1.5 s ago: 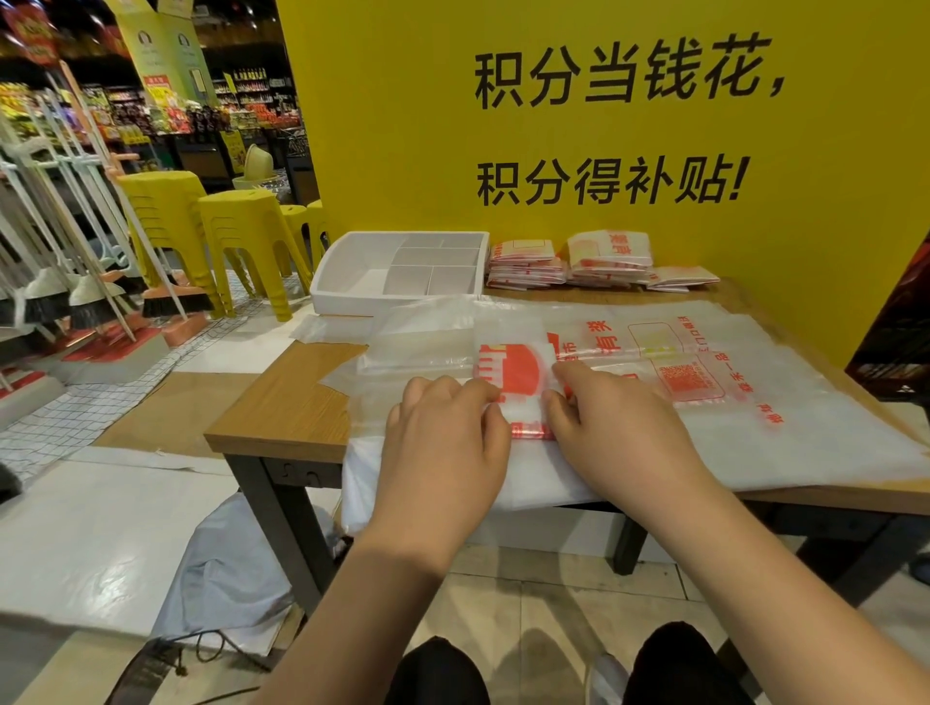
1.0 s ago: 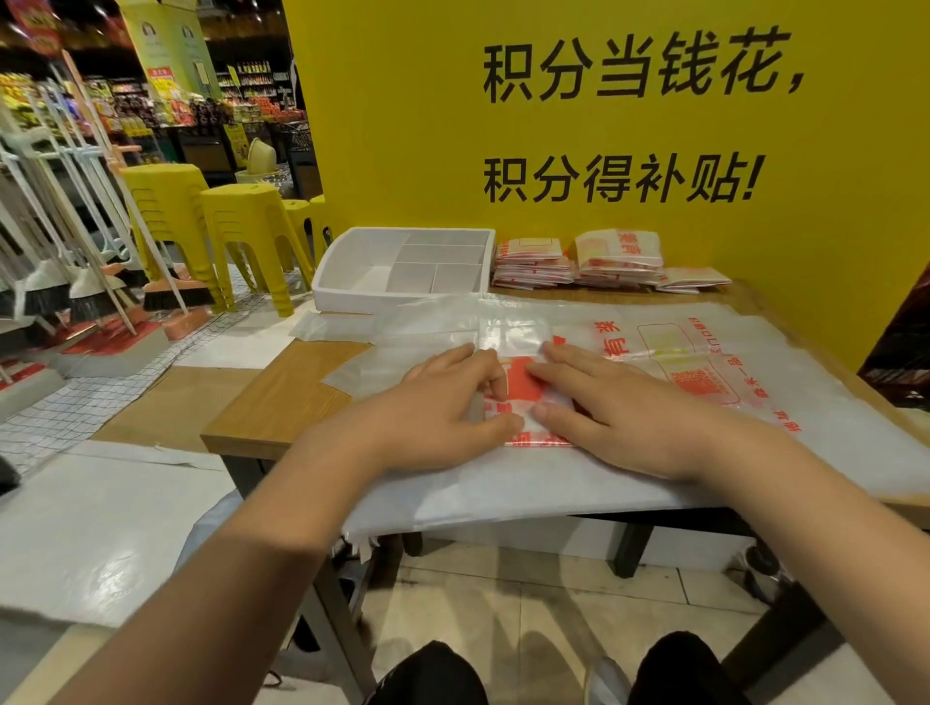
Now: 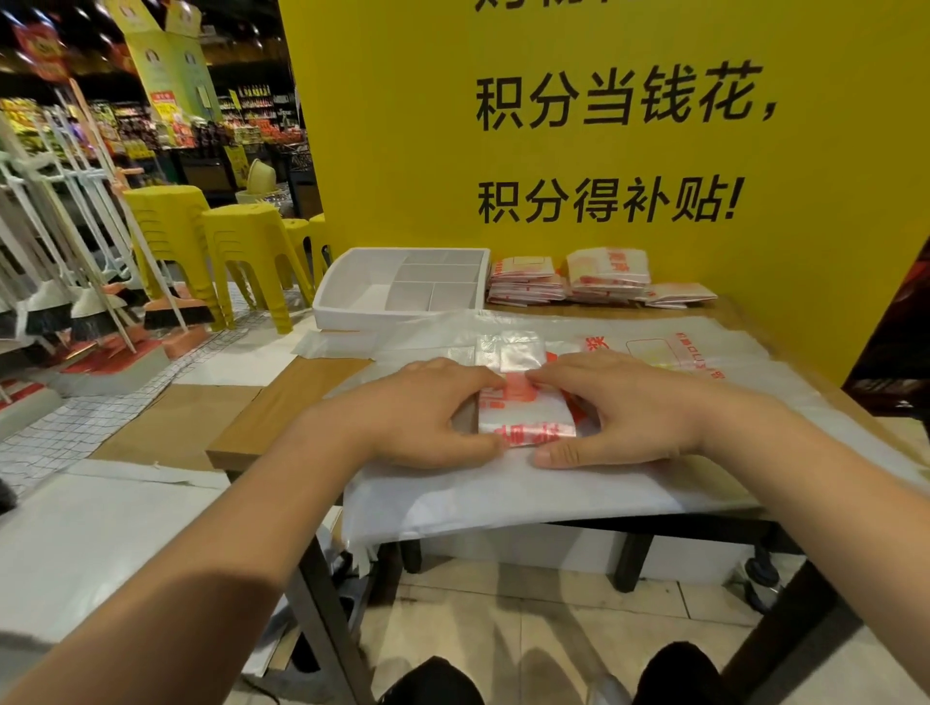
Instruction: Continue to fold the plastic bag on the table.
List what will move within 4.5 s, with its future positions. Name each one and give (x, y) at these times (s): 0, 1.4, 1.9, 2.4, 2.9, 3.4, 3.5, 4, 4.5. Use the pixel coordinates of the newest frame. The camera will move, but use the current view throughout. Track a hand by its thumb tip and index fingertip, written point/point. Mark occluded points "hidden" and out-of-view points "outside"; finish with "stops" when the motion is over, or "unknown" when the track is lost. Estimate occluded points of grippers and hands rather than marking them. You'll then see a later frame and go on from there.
translucent plastic bag with red print: (520, 398) (525, 412) (527, 411) (528, 403) (532, 408) (540, 405) (540, 403) (560, 350) (626, 232)
left hand: (511, 441)/(511, 374) (506, 402)/(510, 401) (525, 434)/(511, 375) (479, 398)/(514, 379) (518, 414)/(530, 379) (504, 422)/(519, 380) (506, 419)/(510, 359) (503, 356)/(489, 306) (590, 242)/(586, 241)
right hand: (534, 451)/(522, 371) (547, 406)/(552, 404) (550, 435)/(538, 373) (568, 387)/(569, 403) (548, 420)/(524, 379) (583, 433)/(553, 376) (581, 434)/(559, 374) (579, 390)/(585, 309) (654, 238)/(673, 226)

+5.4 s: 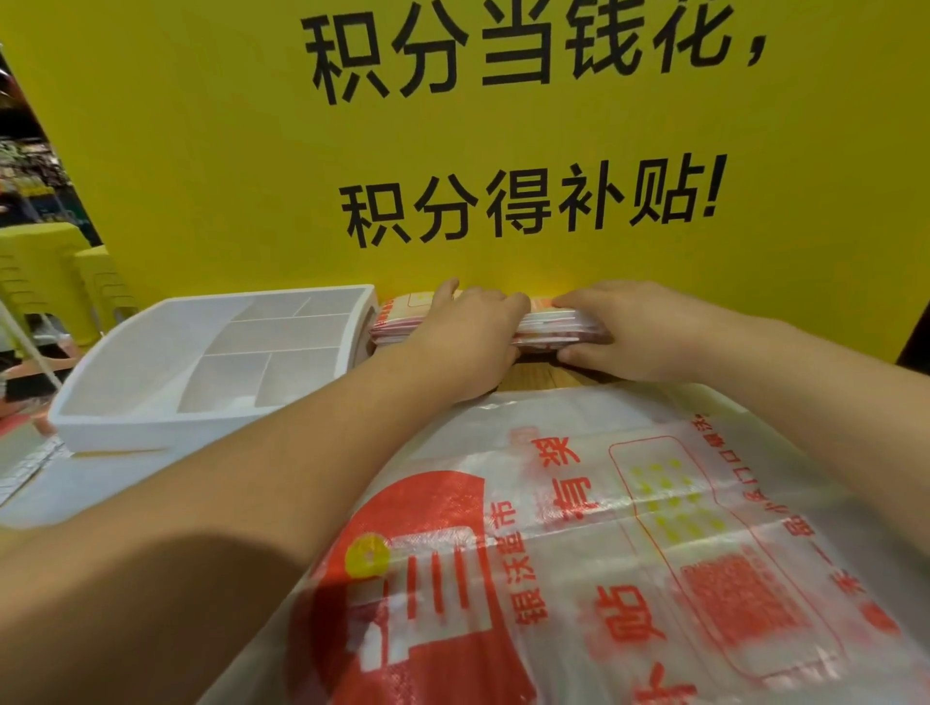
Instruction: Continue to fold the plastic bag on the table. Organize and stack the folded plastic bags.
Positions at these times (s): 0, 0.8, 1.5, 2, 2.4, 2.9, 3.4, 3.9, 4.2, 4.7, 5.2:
translucent plastic bag with red print: (546, 311) (542, 299) (537, 314) (537, 314) (537, 314) (537, 314) (571, 377) (573, 352) (619, 305) (655, 310) (643, 304)
left hand: (518, 339)/(520, 314) (524, 341)/(523, 280) (500, 379)/(473, 303) outside/(344, 679) unknown
right hand: (554, 353)/(549, 301) (548, 351)/(557, 265) (536, 392)/(542, 285) unknown

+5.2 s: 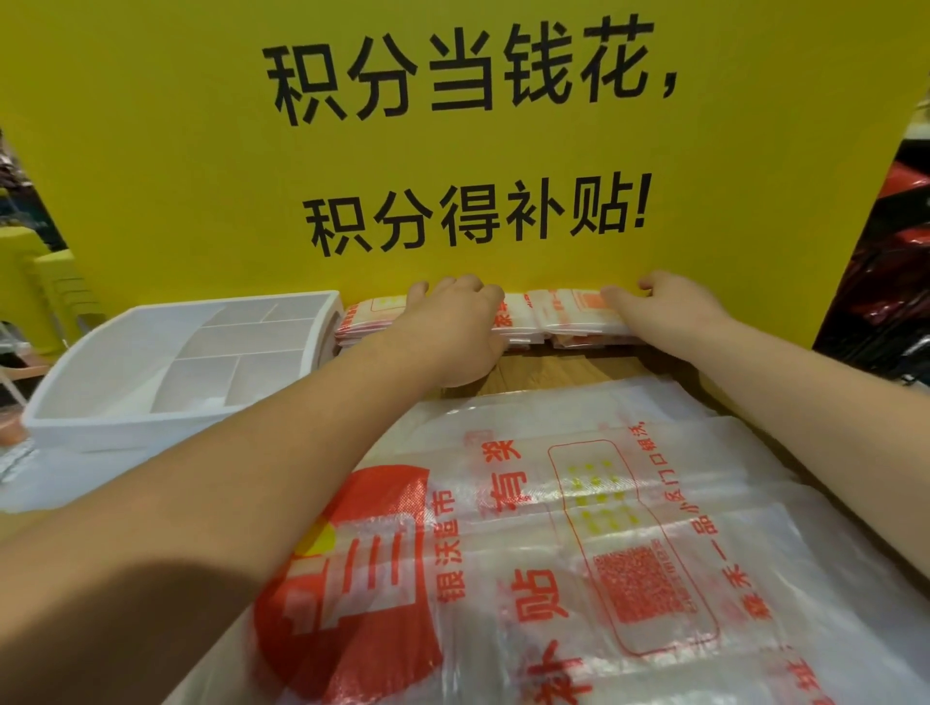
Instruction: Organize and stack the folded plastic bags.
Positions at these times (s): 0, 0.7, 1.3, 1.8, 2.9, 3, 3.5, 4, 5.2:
translucent plastic bag with red print: (480, 581) (480, 581) (453, 624) (405, 634) (333, 602) (338, 588) (358, 562) (339, 570) (403, 578)
left hand: (506, 329)/(500, 290) (335, 637)/(341, 474) outside outside outside outside outside outside outside/(180, 653)
right hand: (605, 284)/(639, 285) (433, 610)/(448, 442) outside outside outside/(503, 587) outside/(528, 569) outside/(568, 618) outside/(405, 692) outside/(412, 597)

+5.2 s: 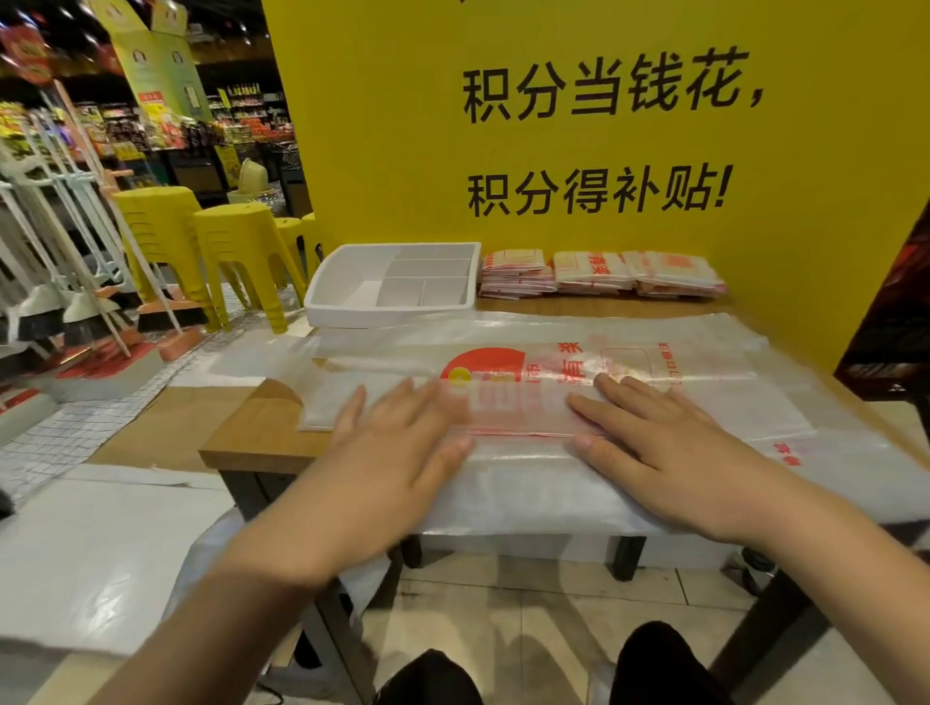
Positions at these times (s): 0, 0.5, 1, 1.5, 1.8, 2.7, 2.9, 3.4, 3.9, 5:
translucent plastic bag with red print: (545, 400) (555, 393) (553, 397) (553, 399) (554, 368) (545, 376) (551, 374) (554, 376) (563, 379) (548, 365)
left hand: (464, 433)/(468, 383) (460, 433)/(458, 382) (450, 430)/(473, 403) (447, 412)/(451, 409) (447, 354)/(445, 342) (407, 375)/(398, 350) (368, 356)/(363, 341) (465, 365)/(477, 335) (523, 400)/(518, 360) (457, 366)/(493, 337)
right hand: (579, 437)/(564, 389) (680, 435)/(643, 397) (637, 441)/(615, 387) (654, 419)/(634, 424) (655, 350)/(639, 336) (590, 386)/(572, 353) (594, 388)/(578, 354) (609, 382)/(581, 358) (608, 385)/(593, 349) (627, 377)/(598, 342)

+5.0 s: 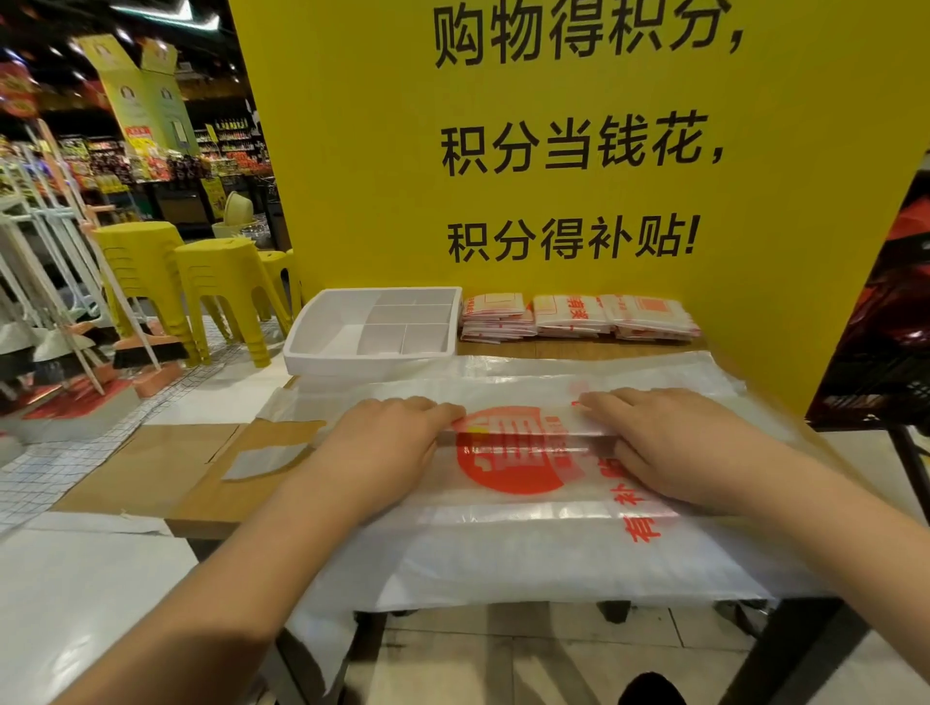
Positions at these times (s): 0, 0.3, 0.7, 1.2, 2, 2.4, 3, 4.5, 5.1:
translucent plastic bag with red print: (526, 419) (531, 455) (534, 450) (528, 461) (537, 451) (537, 464) (544, 463) (519, 399) (555, 497)
left hand: (435, 422)/(471, 390) (423, 469)/(463, 450) (420, 448)/(426, 437) (391, 464)/(414, 410) (446, 484)/(458, 471) (466, 467)/(464, 474) (445, 473)/(427, 421) (491, 419)/(494, 406) (550, 531)/(553, 526)
right hand: (604, 431)/(575, 394) (643, 475)/(601, 444) (633, 445)/(608, 412) (634, 465)/(610, 405) (610, 481)/(621, 474) (588, 491)/(596, 501) (614, 459)/(603, 413) (549, 283)/(537, 254) (620, 701)/(587, 625)

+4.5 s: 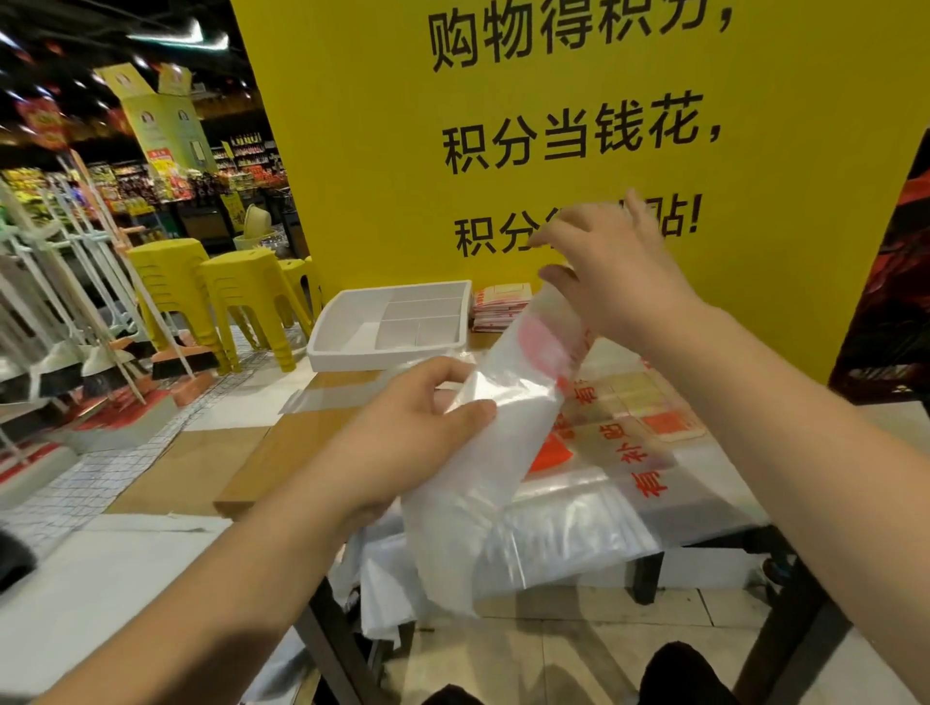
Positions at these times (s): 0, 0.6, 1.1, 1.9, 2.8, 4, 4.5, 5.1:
translucent plastic bag with red print: (523, 378) (558, 462) (554, 483) (563, 462) (574, 474) (563, 467) (562, 450) (565, 431)
left hand: (496, 395)/(498, 383) (555, 493)/(557, 489) (558, 683)/(599, 633) (577, 579)/(563, 596) (613, 594)/(586, 580) (597, 565)/(589, 535) (526, 538)/(563, 482) (552, 530)/(583, 493)
right hand: (548, 269)/(535, 242) (623, 640)/(588, 571) (607, 640)/(582, 574) (603, 572)/(600, 601) (610, 537)/(632, 486) (619, 542)/(614, 488) (604, 532)/(596, 481) (621, 542)/(582, 500)

